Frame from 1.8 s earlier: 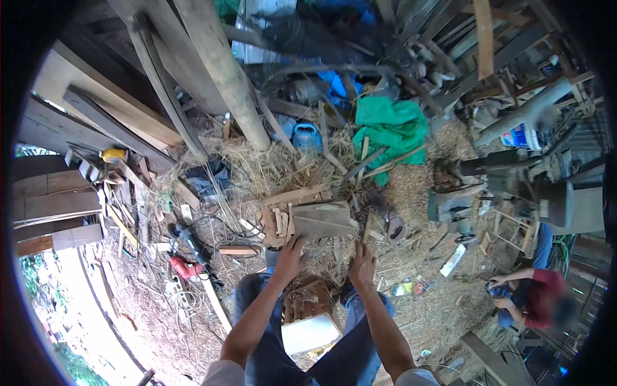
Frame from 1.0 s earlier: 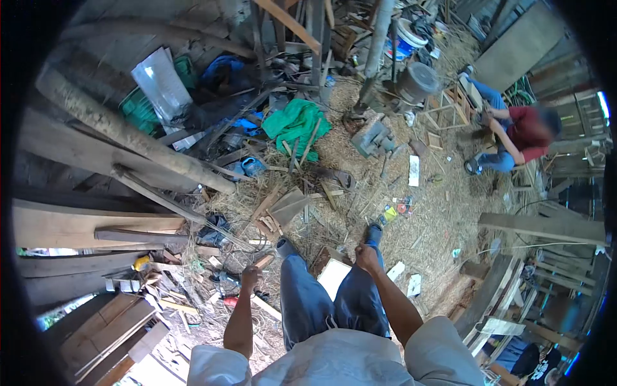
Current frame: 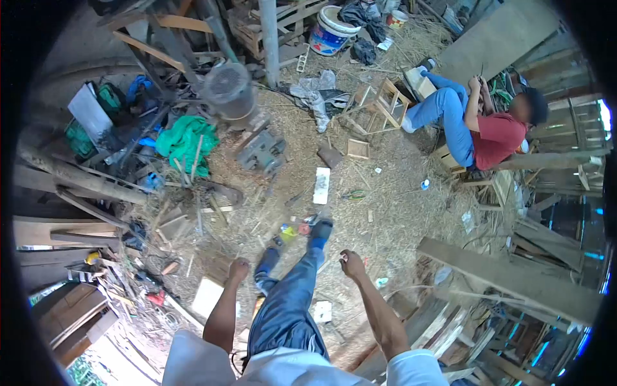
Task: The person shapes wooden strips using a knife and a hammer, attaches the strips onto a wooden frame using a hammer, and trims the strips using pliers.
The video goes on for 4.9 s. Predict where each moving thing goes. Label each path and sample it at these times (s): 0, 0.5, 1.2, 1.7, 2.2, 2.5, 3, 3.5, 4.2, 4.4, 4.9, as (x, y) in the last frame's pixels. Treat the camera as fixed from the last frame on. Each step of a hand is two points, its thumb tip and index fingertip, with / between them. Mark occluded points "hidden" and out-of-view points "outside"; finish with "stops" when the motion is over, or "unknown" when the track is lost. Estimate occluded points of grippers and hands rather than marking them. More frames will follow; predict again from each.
yellow-handled pliers: (354, 195) (354, 195) (351, 196) (367, 210) (328, 245) (264, 241) (166, 231) (142, 240) (184, 206) (180, 198) (150, 199)
thin wooden strip: (171, 222) (171, 222) (171, 222) (171, 222) (171, 222) (171, 222) (171, 222) (171, 222) (171, 222) (170, 220) (147, 220)
left hand: (247, 263)/(249, 264) (347, 225)/(346, 222) (344, 197)/(345, 191) (359, 216)/(355, 212) (296, 294)/(294, 293) (246, 293)/(247, 291) (163, 258)/(164, 256) (136, 241)/(141, 240) (167, 224)/(166, 217) (169, 222)/(169, 216) (145, 220)/(145, 214)
right hand: (341, 258)/(342, 253) (381, 215)/(383, 205) (355, 198)/(351, 190) (372, 210)/(365, 201) (339, 254)/(341, 248) (269, 252)/(273, 248) (165, 237)/(167, 230) (138, 245)/(143, 238) (181, 212)/(185, 207) (177, 204)/(180, 200) (149, 204)/(151, 196)

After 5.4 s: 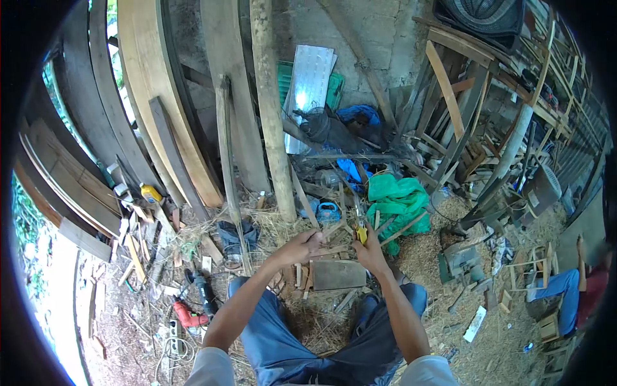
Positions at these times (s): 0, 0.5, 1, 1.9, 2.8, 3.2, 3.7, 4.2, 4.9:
yellow-handled pliers: (362, 231) (343, 260) (331, 268) (329, 269) (352, 250) (353, 253) (342, 248) (342, 250) (346, 252)
thin wooden strip: (316, 240) (286, 270) (289, 278) (289, 278) (298, 250) (304, 252) stops
left hand: (320, 235)/(321, 236) (301, 272)/(300, 263) (298, 281)/(299, 274) (300, 282)/(300, 275) (308, 246)/(311, 248) (302, 246)/(315, 252) (309, 253)/(315, 259) (308, 250)/(308, 250) (315, 253)/(313, 257)
right hand: (354, 241)/(362, 224) (338, 270)/(346, 258) (323, 278)/(333, 269) (325, 280)/(333, 274) (345, 264)/(344, 254) (345, 259)/(353, 246) (353, 257)/(354, 234) (340, 264)/(342, 249) (343, 271)/(343, 264)

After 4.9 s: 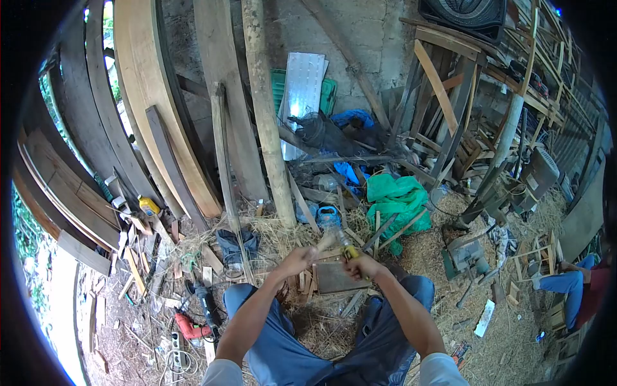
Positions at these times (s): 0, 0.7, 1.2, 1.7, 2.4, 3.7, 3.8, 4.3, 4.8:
yellow-handled pliers: (349, 249) (376, 213) (342, 236) (337, 237) (339, 234) (330, 245) (337, 242) (334, 239) (338, 235)
left hand: (317, 251)/(316, 257) (314, 226)/(322, 221) (312, 228)/(321, 225) (313, 231)/(322, 227) (311, 231)/(320, 226) (319, 237)/(318, 226) (318, 242)/(321, 236) (314, 233)/(321, 226) (320, 239)/(316, 228)
right hand: (348, 268)/(347, 261) (376, 225)/(385, 220) (348, 244)/(354, 220) (342, 243)/(347, 225) (343, 240)/(347, 225) (328, 260)/(342, 237) (340, 257)/(347, 230) (331, 253)/(332, 239) (344, 248)/(341, 217)

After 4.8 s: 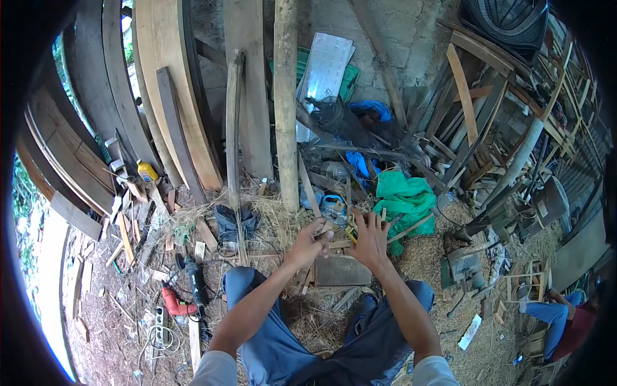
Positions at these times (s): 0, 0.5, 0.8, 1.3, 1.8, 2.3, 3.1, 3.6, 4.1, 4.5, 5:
yellow-handled pliers: (351, 231) (353, 229) (354, 230) (361, 241) (349, 261) (339, 261) (349, 257) (350, 248) stops
thin wooden strip: (317, 241) (316, 240) (315, 240) (312, 255) (312, 269) (310, 265) (320, 233) (330, 231) (332, 228) (337, 230) (335, 233)
left hand: (331, 233)/(328, 220) (331, 227)/(331, 226) (328, 226)/(330, 225) (322, 250)/(326, 248) (319, 266)/(315, 272) (319, 263)/(316, 262) (327, 233)/(326, 236) (338, 229)/(336, 223) (341, 230)/(337, 217) (342, 232)/(340, 220) (341, 232)/(341, 220)
right hand: (354, 244)/(357, 211) (363, 234)/(363, 211) (358, 238)/(363, 216) (357, 249)/(365, 237) (345, 270)/(353, 264) (336, 271)/(344, 261) (345, 269)/(344, 262) (345, 258)/(351, 245) (343, 258)/(354, 242) stops

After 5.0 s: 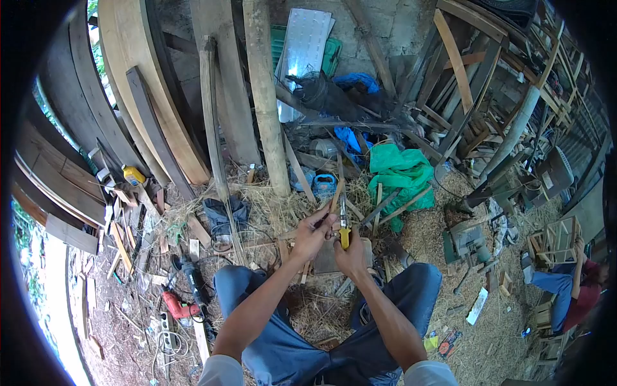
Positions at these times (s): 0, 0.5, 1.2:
yellow-handled pliers: (344, 233) (345, 233) (365, 229)
thin wooden strip: (328, 219) (325, 220) (312, 222)
left hand: (334, 218)/(333, 205) (330, 214)/(332, 205) (313, 207)/(320, 220)
right hand: (336, 242)/(352, 226) (339, 243)/(351, 221) (361, 241)/(373, 215)

